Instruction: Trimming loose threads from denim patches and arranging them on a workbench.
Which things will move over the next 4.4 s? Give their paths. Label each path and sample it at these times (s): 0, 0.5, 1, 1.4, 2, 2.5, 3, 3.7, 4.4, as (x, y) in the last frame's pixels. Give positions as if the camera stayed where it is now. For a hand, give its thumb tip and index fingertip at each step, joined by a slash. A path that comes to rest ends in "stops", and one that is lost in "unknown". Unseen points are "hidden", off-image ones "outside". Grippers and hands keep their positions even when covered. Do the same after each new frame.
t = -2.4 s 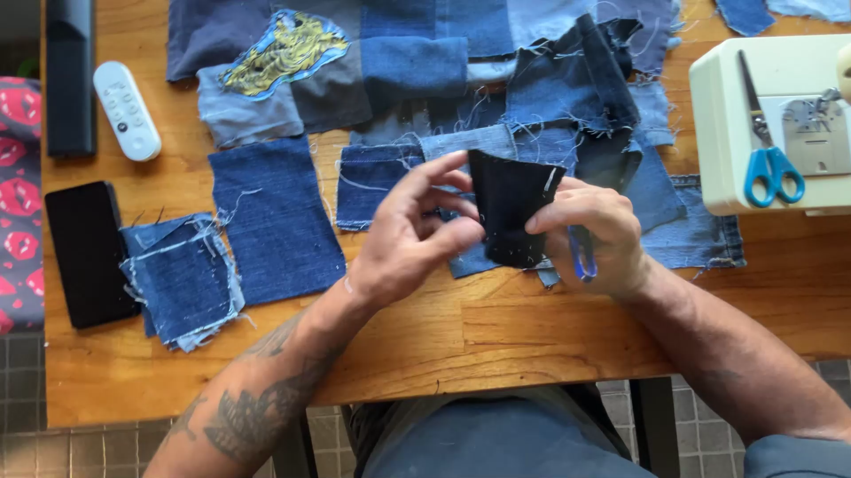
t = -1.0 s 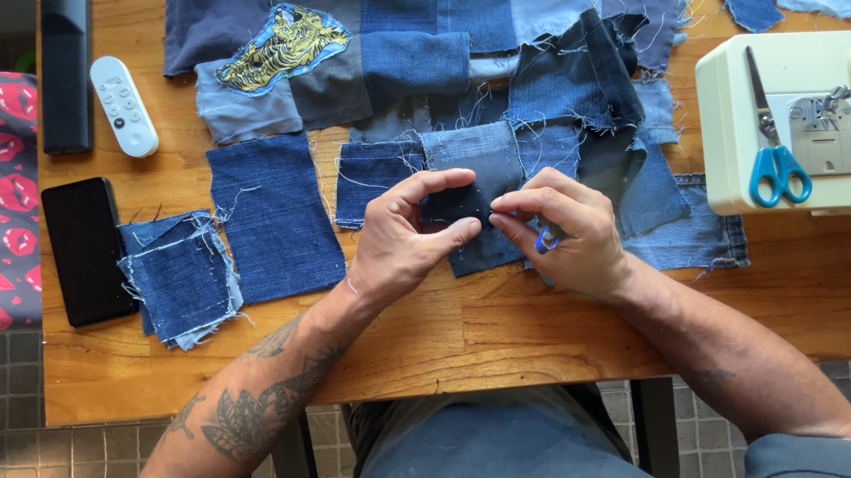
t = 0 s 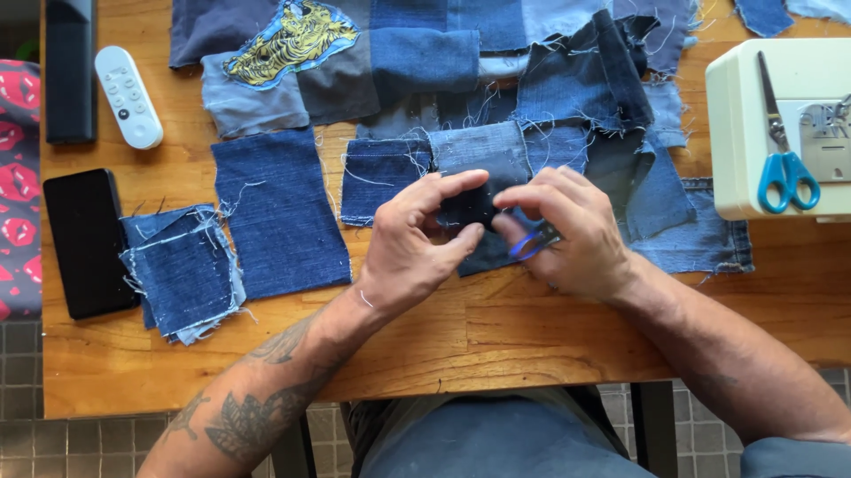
dark denim patch: (468, 212) (492, 222) (480, 223) (480, 226) (486, 223) (486, 231) (224, 171) (189, 319) (181, 347)
blue thread snips: (535, 242) (550, 190) (531, 174) (530, 176) (564, 174) (538, 247) (580, 210) (549, 215) (673, 138)
left hand: (480, 226)/(483, 173) (482, 224)/(480, 176) (480, 225)/(477, 178) (482, 226)/(479, 180) (480, 222)/(474, 174) (472, 208)/(478, 178) (179, 222)/(147, 220) (257, 362)/(213, 287) (361, 328)/(313, 254)
right hand: (494, 213)/(498, 202) (519, 198)/(527, 176) (505, 175)/(500, 206) (510, 184)/(503, 187) (536, 193)/(516, 195) (486, 221)/(485, 219) (542, 183)/(564, 223) (514, 188)/(552, 223) (656, 110)/(645, 96)

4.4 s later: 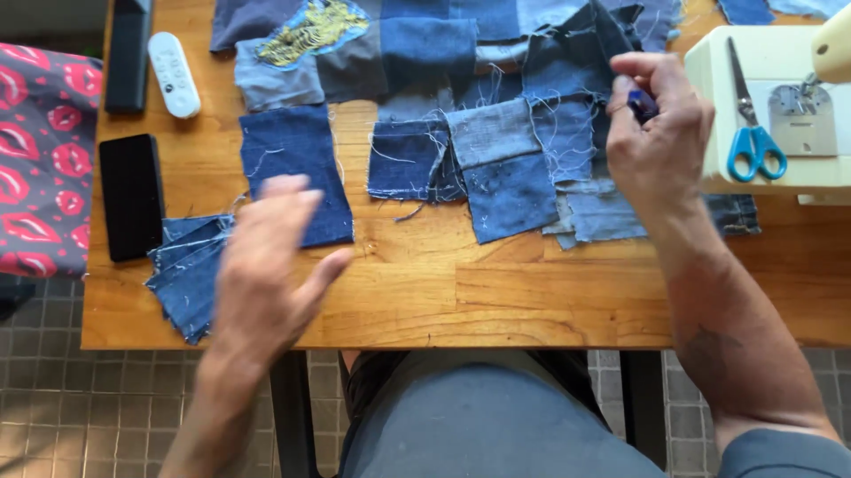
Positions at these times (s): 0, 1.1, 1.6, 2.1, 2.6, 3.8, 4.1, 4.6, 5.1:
blue thread snips: (640, 102) (649, 153) (565, 232) (575, 113) (580, 91) (565, 101) (538, 114) (510, 149) (497, 158)
two-tone blue denim patch: (501, 170) (488, 139) (484, 190) (502, 205) (486, 149) (510, 200) (501, 215) (480, 197) (483, 198)
left hand: (355, 257)/(318, 192) (456, 154)/(445, 86) (406, 178)/(433, 175) (494, 218)/(489, 202) (470, 176)/(474, 121) (499, 203)/(478, 198) (493, 214)/(472, 216) (475, 186)/(447, 185) (477, 184)/(448, 184)
right hand: (623, 77)/(613, 64) (575, 150)/(578, 157) (544, 206)/(520, 209) (524, 132)/(527, 120) (566, 97)/(554, 90) (521, 155)/(552, 100) (499, 156)/(516, 109) (522, 159)/(502, 139) (509, 170)/(501, 142)

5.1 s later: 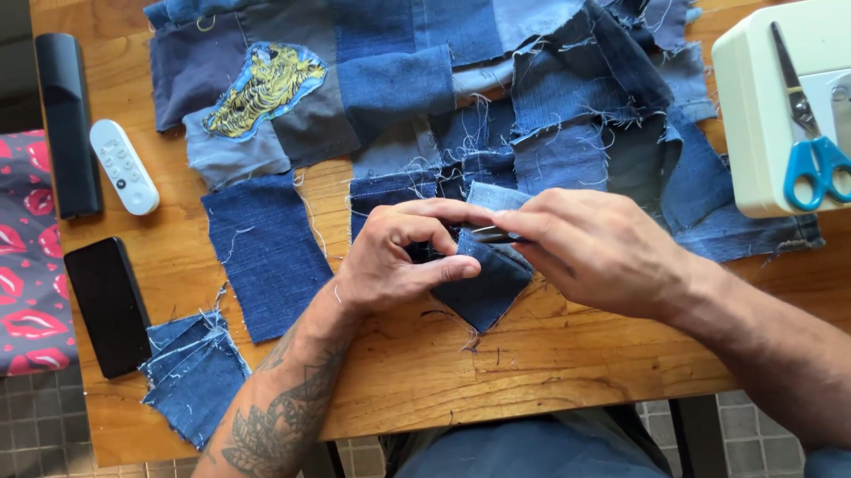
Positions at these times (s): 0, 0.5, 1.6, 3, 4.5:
blue thread snips: (497, 234) (485, 235) (479, 242) stops
left hand: (478, 267)/(444, 269) (479, 270)/(448, 269) (482, 279)/(450, 276) (483, 285)/(453, 279) (484, 289)/(453, 280)
right hand: (513, 244)/(499, 218) (525, 232)/(490, 221) (506, 247)/(486, 234) (524, 239)/(497, 235) (536, 234)/(496, 233)

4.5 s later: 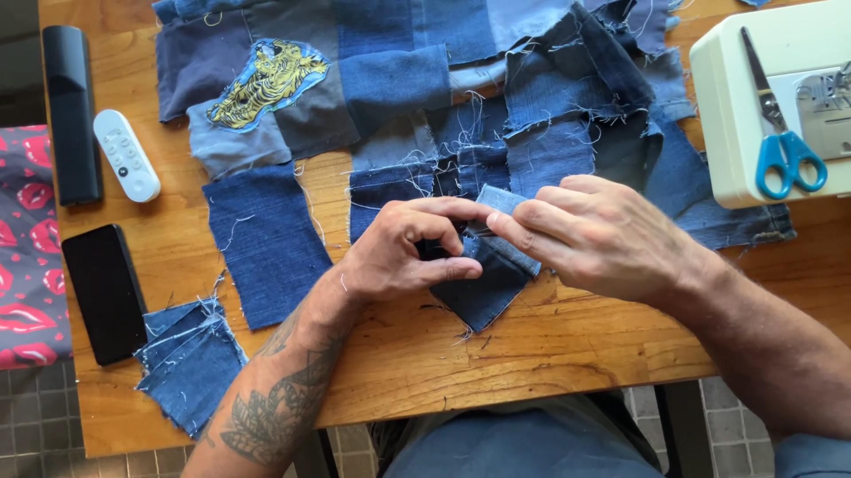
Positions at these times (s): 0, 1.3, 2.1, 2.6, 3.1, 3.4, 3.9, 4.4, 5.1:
blue thread snips: (479, 230) (477, 233) (480, 233) (484, 233) (492, 240) (484, 237) (489, 238) (481, 241) (514, 231)
left hand: (478, 272)/(449, 264) (479, 275)/(452, 267) (481, 277)/(449, 269) (480, 278)/(450, 270) (479, 278)/(449, 270) (480, 280)/(450, 272) (481, 282)/(453, 273) (480, 286)/(452, 278) (478, 287)/(448, 282)
right hand: (528, 221)/(490, 218) (518, 234)/(491, 228) stops

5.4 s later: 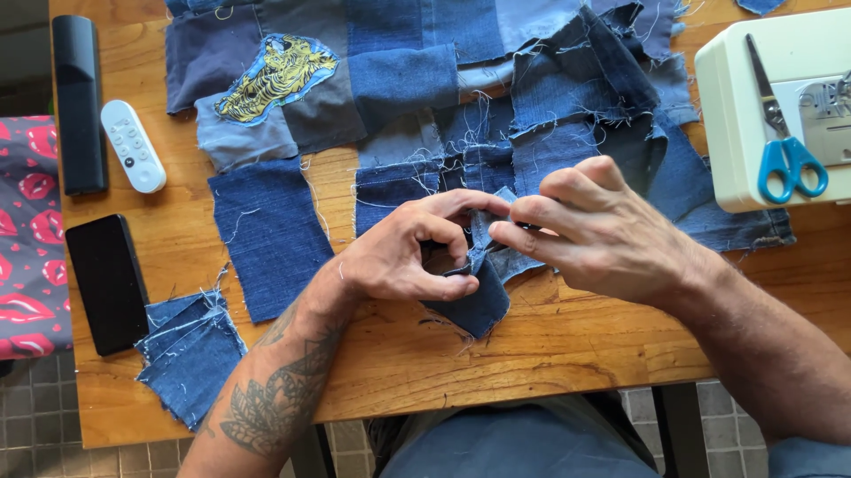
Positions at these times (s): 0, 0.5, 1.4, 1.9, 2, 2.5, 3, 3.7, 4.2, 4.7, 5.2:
blue thread snips: (519, 227) (519, 227) (521, 226) (521, 230) (523, 230) (524, 226) (525, 221) (532, 214) (517, 222) (555, 209) (549, 232)
two-tone blue denim patch: (484, 268) (481, 268) (479, 268) (475, 261) (475, 261) (475, 259) (474, 249) (475, 245) (468, 241) (488, 230) (491, 272)
left hand: (478, 286)/(447, 276) (467, 287)/(444, 276) (463, 291)/(444, 280) (458, 290)/(442, 279) (456, 290)/(443, 278) (456, 284)/(440, 277) (453, 279)/(426, 266) (448, 277)/(429, 266) (433, 265)/(421, 262) (439, 243)/(412, 229) (481, 276)/(502, 262)
right hand: (517, 233)/(496, 228) (522, 228)/(498, 231) (523, 229)/(496, 227) (525, 230)/(492, 230) (521, 228)/(493, 229) (524, 226)/(496, 225) (523, 224)/(497, 221) (541, 206)/(497, 209) (518, 226)/(507, 206) (528, 214)/(545, 207) (508, 224)/(501, 205)

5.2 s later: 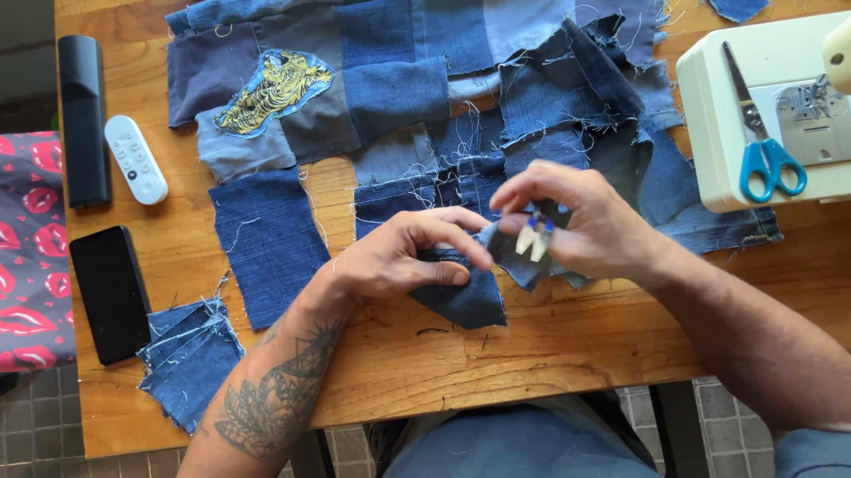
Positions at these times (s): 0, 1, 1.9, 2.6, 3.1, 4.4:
blue thread snips: (537, 234) (520, 215) (528, 211) (528, 210) (530, 208) (545, 167)
two-tone blue denim patch: (483, 274) (479, 256) (480, 250) (479, 247) (477, 245) (468, 228)
left hand: (473, 277)/(493, 263) (469, 264)/(487, 207) (469, 262)/(487, 200) (467, 265)/(486, 192) (466, 267)/(485, 189) (465, 234)/(412, 136)
right hand: (498, 226)/(491, 208) (516, 216)/(490, 210) (520, 204)/(501, 201) (518, 206)/(499, 199) (520, 207)/(500, 201) (483, 224)/(483, 225)

